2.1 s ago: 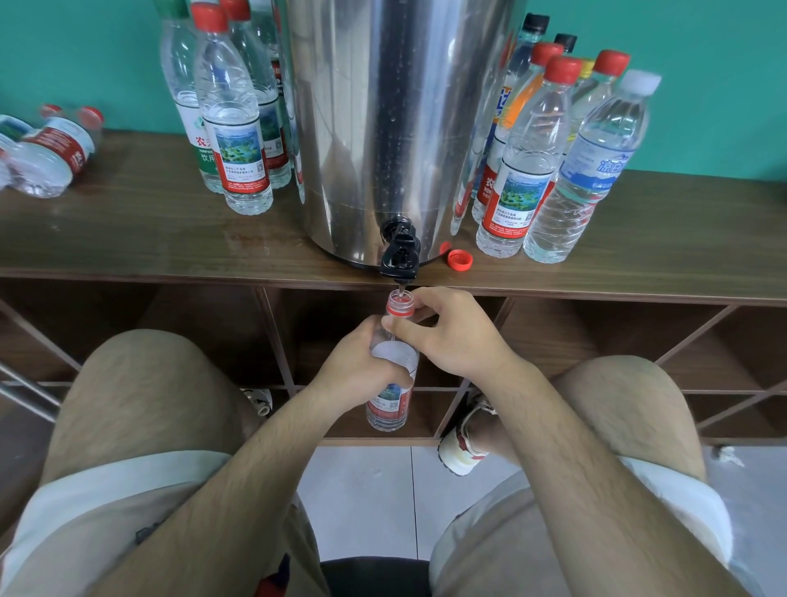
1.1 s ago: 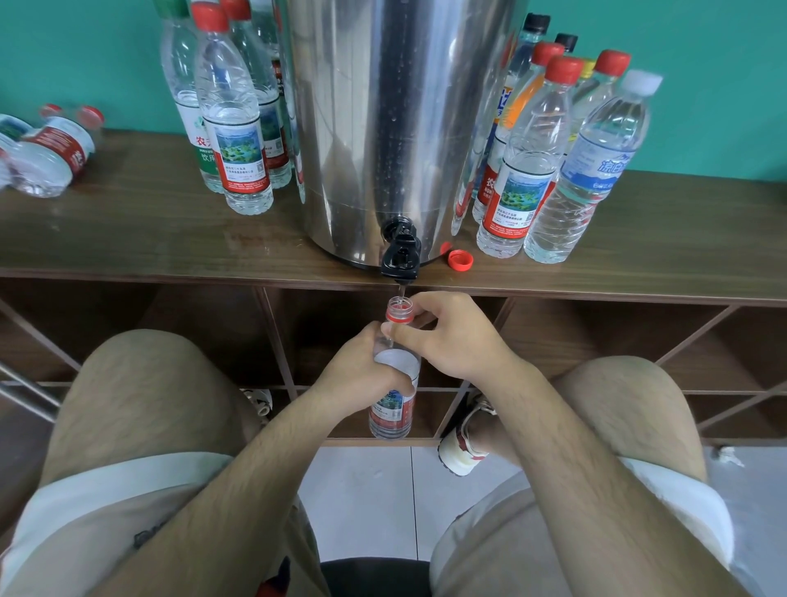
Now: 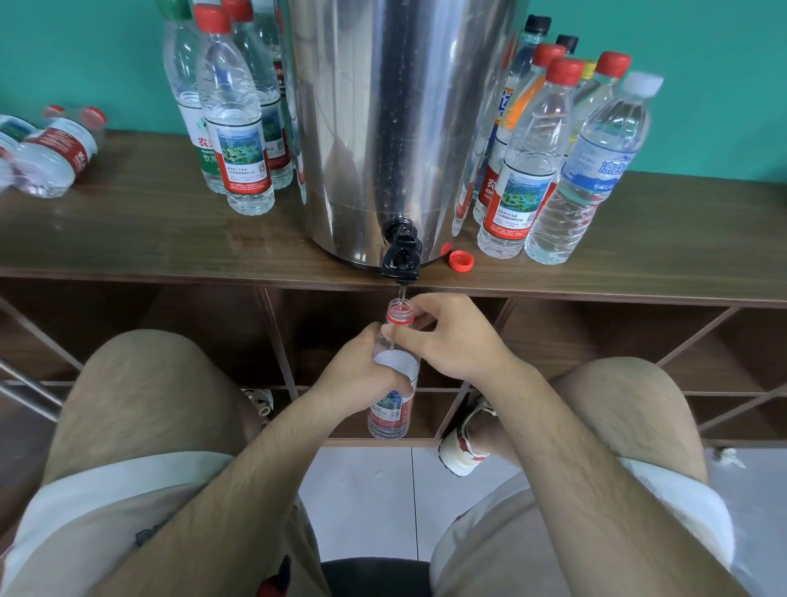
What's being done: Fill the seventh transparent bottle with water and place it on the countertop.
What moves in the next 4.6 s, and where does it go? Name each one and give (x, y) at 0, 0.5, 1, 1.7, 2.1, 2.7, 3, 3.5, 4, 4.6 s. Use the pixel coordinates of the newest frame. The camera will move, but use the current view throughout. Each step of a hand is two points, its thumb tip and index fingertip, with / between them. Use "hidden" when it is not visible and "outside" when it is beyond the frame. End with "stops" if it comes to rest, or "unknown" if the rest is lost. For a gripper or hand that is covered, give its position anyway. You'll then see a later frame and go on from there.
clear bottle with red and white landscape label: (392, 373) (391, 372) (391, 372) (391, 372) (391, 371) (392, 362) (391, 359) (395, 353) stops
left hand: (414, 387)/(401, 332) (412, 386)/(399, 334) (412, 385)/(399, 333) (411, 385)/(400, 331) (412, 384)/(399, 331) (413, 374)/(394, 321) (416, 369)/(387, 317) (425, 357)/(396, 316) (430, 358)/(397, 307) (427, 353)/(401, 311)
right hand: (385, 324)/(392, 322) (386, 324)/(392, 321) (385, 323)/(391, 321) (385, 323)/(392, 320) (384, 323)/(392, 321) (385, 319)/(391, 311) (384, 316)/(390, 310) (387, 312)/(395, 309) (388, 304)/(396, 301) (388, 300)/(396, 299)

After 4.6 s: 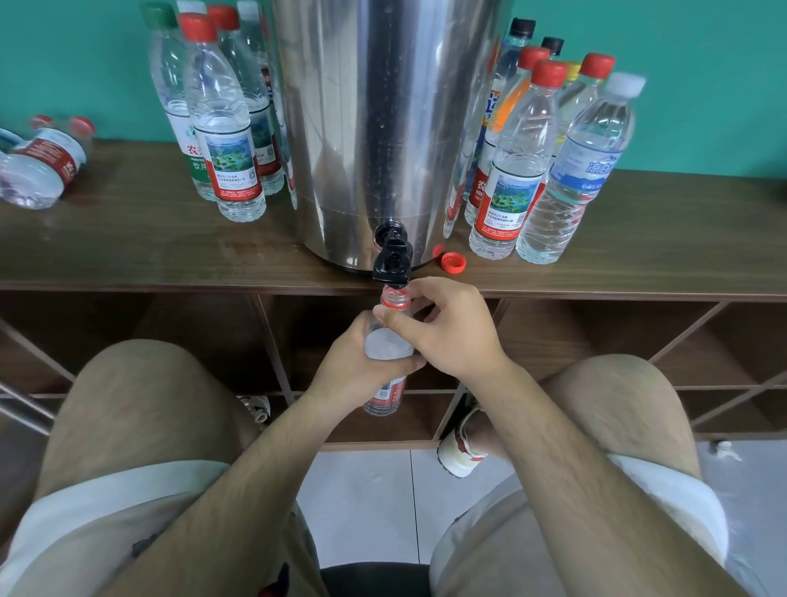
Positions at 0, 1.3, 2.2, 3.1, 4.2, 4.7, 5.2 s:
right hand: (381, 303)/(389, 302) (379, 315)/(390, 314) stops

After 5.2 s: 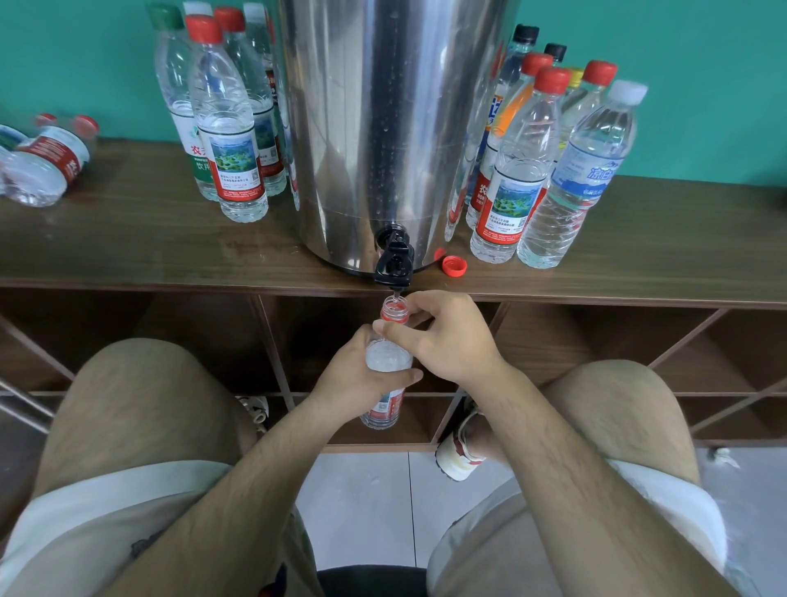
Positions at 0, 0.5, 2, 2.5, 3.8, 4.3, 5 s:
black dispenser tap lever: (393, 267) (393, 267) (393, 267) (393, 267) (408, 265) stops
right hand: (379, 320)/(390, 320) (379, 320)/(389, 319) (377, 323)/(386, 317) (375, 320)/(386, 313) (436, 268)/(412, 252) stops

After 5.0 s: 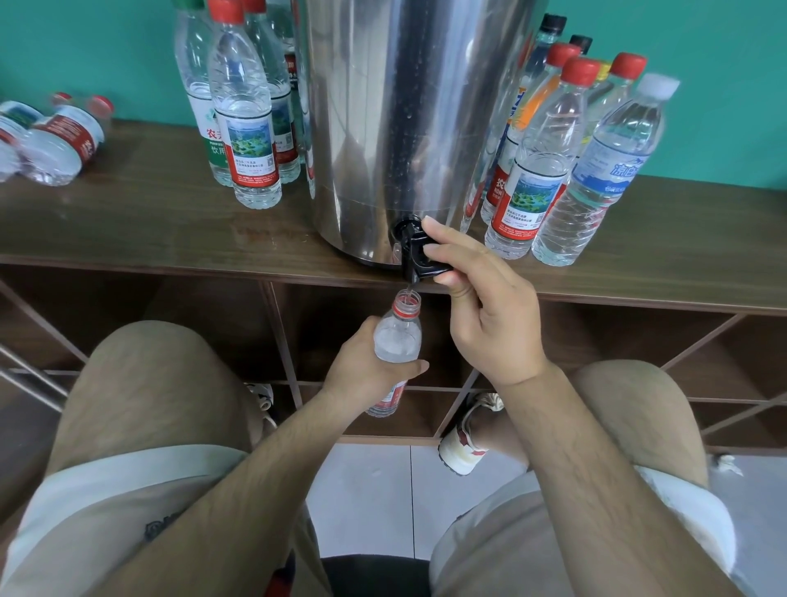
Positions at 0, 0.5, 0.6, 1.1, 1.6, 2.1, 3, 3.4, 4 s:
right hand: (452, 260)/(431, 242) (452, 259)/(431, 243) (453, 260)/(432, 242) (454, 261)/(432, 240) (455, 259)/(431, 240) (457, 257)/(432, 242) (465, 266)/(432, 243) (469, 269)/(435, 245) (473, 267)/(435, 241)

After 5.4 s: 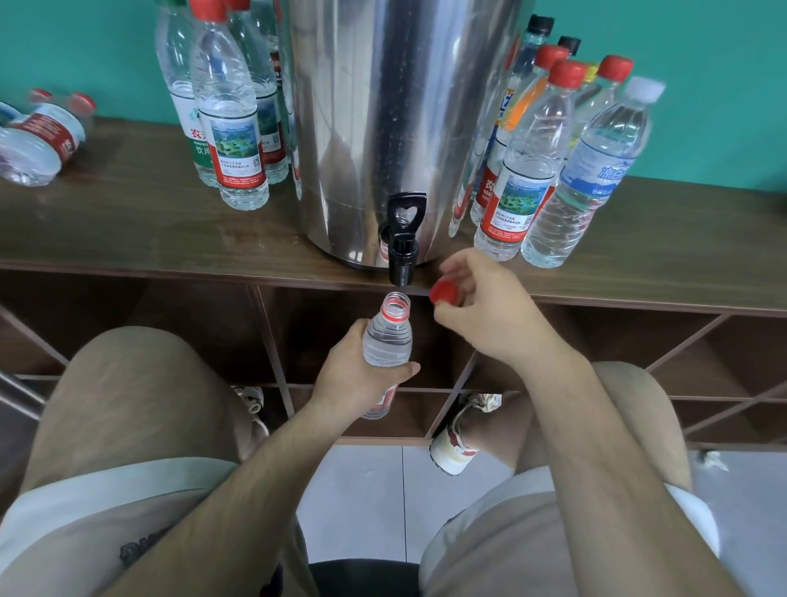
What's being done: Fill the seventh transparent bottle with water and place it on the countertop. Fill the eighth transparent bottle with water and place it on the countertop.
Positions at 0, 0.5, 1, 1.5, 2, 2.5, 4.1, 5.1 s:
clear bottle with red and white landscape label: (385, 356) (406, 390) (407, 403) (418, 404) (369, 372) (145, 157) (153, 99) (153, 99)
red bottle cap: (444, 292) (436, 344) (442, 345) (444, 328) (393, 263) (153, 25) outside outside
clear bottle with red and white label: (43, 140) (43, 140) (43, 140) (43, 140) (43, 140) (43, 140) (43, 140) (131, 176)
red bottle cap: (81, 102) (81, 102) (81, 102) (81, 102) (81, 102) (81, 102) (81, 102) (136, 143)
clear red-capped bottle with red and green label: (7, 116) (7, 116) (7, 116) (7, 116) (7, 116) (7, 116) (7, 116) (83, 178)
left hand: (416, 364)/(388, 330) (431, 410)/(412, 373) (437, 424)/(426, 386) (451, 423)/(451, 367) (418, 376)/(398, 320) (189, 135)/(159, 116) unknown
right hand: (434, 306)/(440, 272) (435, 358)/(418, 327) (422, 359)/(436, 341) (406, 317)/(456, 319) (364, 246)/(433, 289) (93, 99)/(141, 50) (67, 175)/(81, 114) (84, 212)/(116, 169)

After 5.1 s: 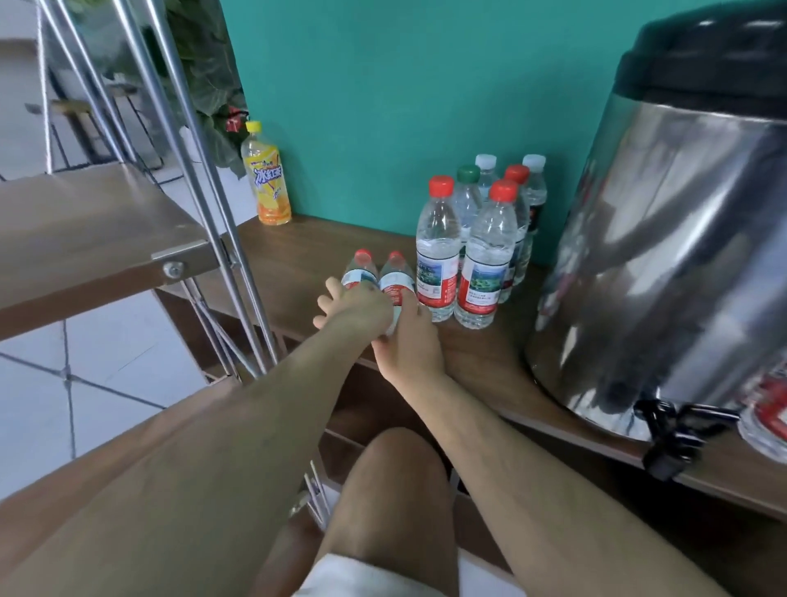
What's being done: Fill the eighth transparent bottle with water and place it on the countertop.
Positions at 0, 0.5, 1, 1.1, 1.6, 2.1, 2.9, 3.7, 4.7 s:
black dispenser tap lever: (703, 421) (703, 421) (703, 421) (703, 421) (703, 421) (703, 421) (703, 421) (686, 421) (660, 448)
clear bottle with red and white label: (396, 291) (425, 326) (454, 331) (466, 337) (533, 477) (561, 516) (581, 515) (599, 517) (594, 522)
red bottle cap: (395, 257) (397, 260) (422, 254) (432, 250) (593, 450) (658, 527) (725, 455) hidden (736, 480)
clear red-capped bottle with red and green label: (359, 282) (374, 283) (393, 285) (387, 306) stops
left hand: (372, 296)/(374, 292) (384, 309)/(372, 291) (412, 296)/(413, 303) (452, 305)/(448, 314) (579, 556)/(541, 470) (586, 591)/(589, 508) (636, 563)/(609, 490) (656, 567)/(622, 483) (643, 573)/(617, 490)
right hand: (372, 323)/(396, 292) (426, 385)/(456, 331) (456, 412)/(489, 354) (465, 427)/(498, 367) (582, 457)/(615, 499) (641, 521)/(680, 579) (712, 459)/(729, 450) (686, 423)/(668, 409) (623, 502)/(633, 484)

